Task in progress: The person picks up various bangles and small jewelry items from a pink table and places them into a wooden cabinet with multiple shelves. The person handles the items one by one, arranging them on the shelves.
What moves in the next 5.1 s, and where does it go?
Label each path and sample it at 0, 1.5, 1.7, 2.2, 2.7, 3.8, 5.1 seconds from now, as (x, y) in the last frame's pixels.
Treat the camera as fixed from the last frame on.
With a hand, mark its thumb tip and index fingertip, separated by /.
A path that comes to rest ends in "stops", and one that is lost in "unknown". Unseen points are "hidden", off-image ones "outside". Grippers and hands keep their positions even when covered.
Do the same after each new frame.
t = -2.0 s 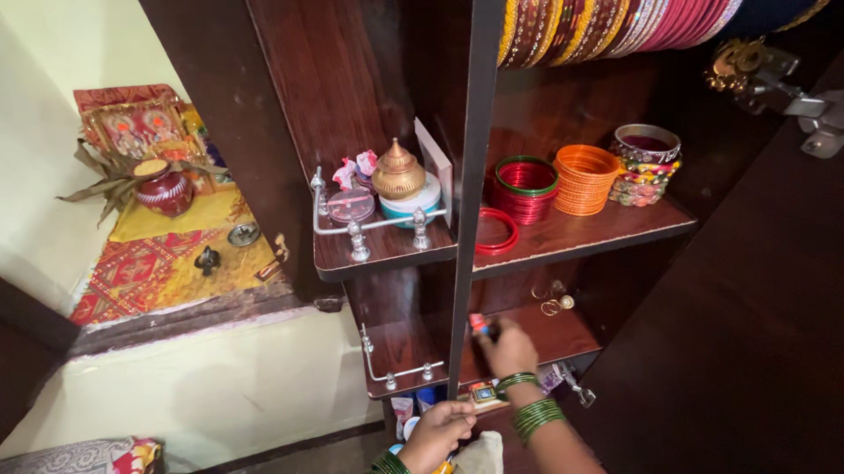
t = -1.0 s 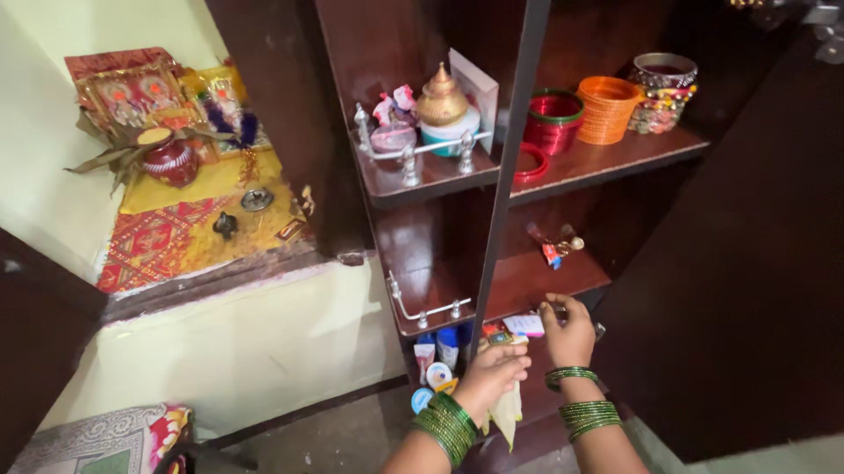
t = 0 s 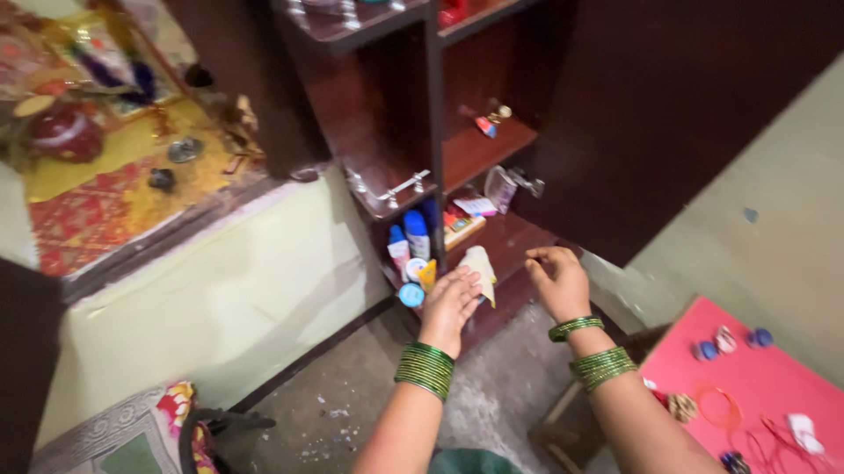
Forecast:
small blue-lidded jar: (760, 338) (683, 342) (684, 348) (640, 390) (612, 397) (538, 370) (408, 288)
small blue-lidded jar: (705, 350) (705, 350) (705, 350) (705, 350) (705, 350) (570, 352) (433, 269)
left hand: (465, 281)/(469, 271) (561, 373)/(558, 363) (557, 377)/(554, 367) (610, 392)/(598, 368) (581, 399)/(571, 384) (548, 365)/(538, 354) (437, 282)/(435, 276)
right hand: (530, 264)/(532, 257) (658, 354)/(676, 329) (664, 353)/(674, 339) (628, 411)/(618, 379) (624, 390)/(622, 370) (568, 347)/(557, 335) (460, 275)/(453, 260)

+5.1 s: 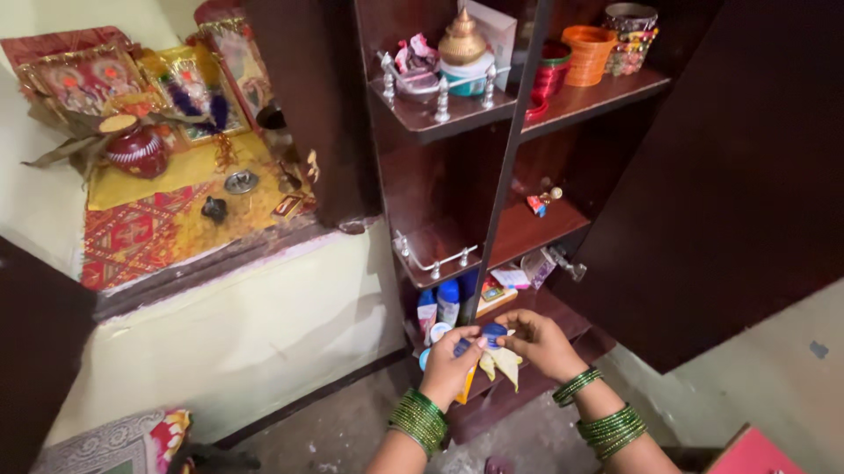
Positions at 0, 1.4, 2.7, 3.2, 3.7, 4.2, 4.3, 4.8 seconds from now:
small blue-lidded jar: (463, 348) (463, 326) (479, 235) (482, 233) (489, 235) hidden hidden hidden
small blue-lidded jar: (493, 334) (468, 249) hidden hidden hidden hidden hidden hidden
left hand: (482, 342)/(479, 334) (452, 342)/(454, 326) (459, 336)/(455, 321) (456, 337)/(452, 324) (452, 343)/(449, 328) (462, 345)/(462, 328) (468, 350)/(469, 336) (535, 390)/(535, 378)
right hand: (505, 340)/(500, 322) (459, 261)/(457, 244) (468, 255)/(463, 237) (469, 252)/(467, 235) (479, 251)/(480, 231) (506, 291)/(508, 276) (519, 308)/(521, 293) (603, 419)/(606, 404)

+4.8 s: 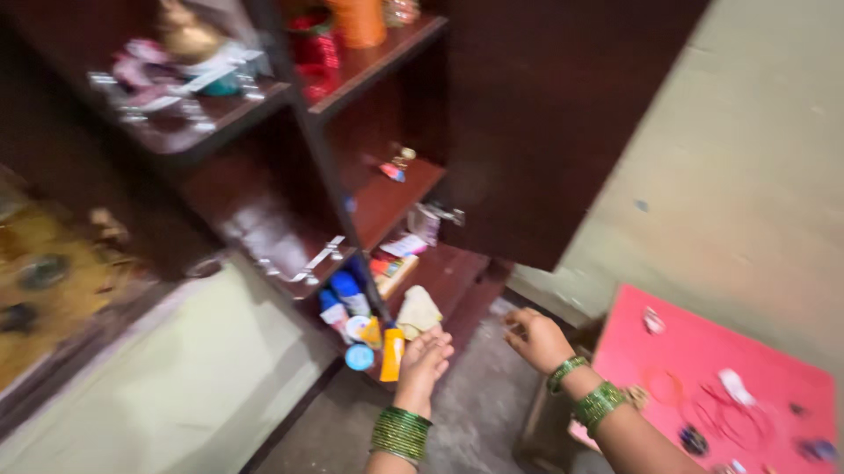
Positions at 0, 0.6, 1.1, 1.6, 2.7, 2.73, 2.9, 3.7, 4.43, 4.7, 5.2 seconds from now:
small blue-lidded jar: (818, 450) (818, 450) (774, 422) (745, 404) (500, 351) (490, 349) (455, 352) (413, 300) (343, 218) (344, 218) (353, 218)
left hand: (441, 343)/(441, 331) (542, 352)/(536, 340) (601, 368)/(594, 356) (594, 362)/(587, 352) (502, 353)/(490, 335) (492, 350)/(480, 332) (451, 342)/(451, 328) (405, 321)/(396, 309) (387, 318)/(376, 309) (384, 321)/(372, 313) (383, 331)/(371, 322)
right hand: (506, 337)/(504, 323) (630, 380)/(630, 367) (725, 418)/(715, 386) (717, 406)/(719, 395) (510, 330)/(508, 343) (505, 328)/(502, 342) (479, 330)/(474, 327) (426, 304)/(417, 290) (348, 226)/(341, 213) stops

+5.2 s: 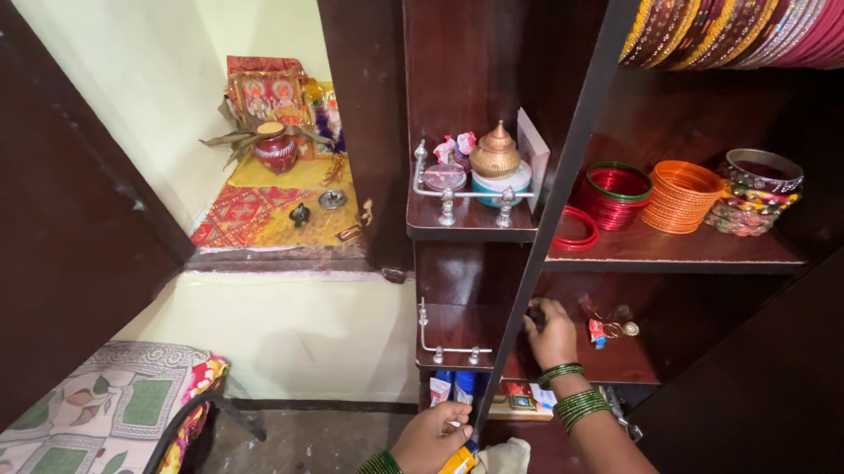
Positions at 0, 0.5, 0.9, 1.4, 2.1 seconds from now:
left hand: (467, 432)/(466, 411) (464, 435)/(464, 413) (460, 437)/(461, 416) (483, 434)/(482, 414) outside/(529, 465)
right hand: (526, 318)/(533, 303) (530, 318)/(542, 301) (536, 319)/(549, 299) (554, 340)/(576, 322) outside

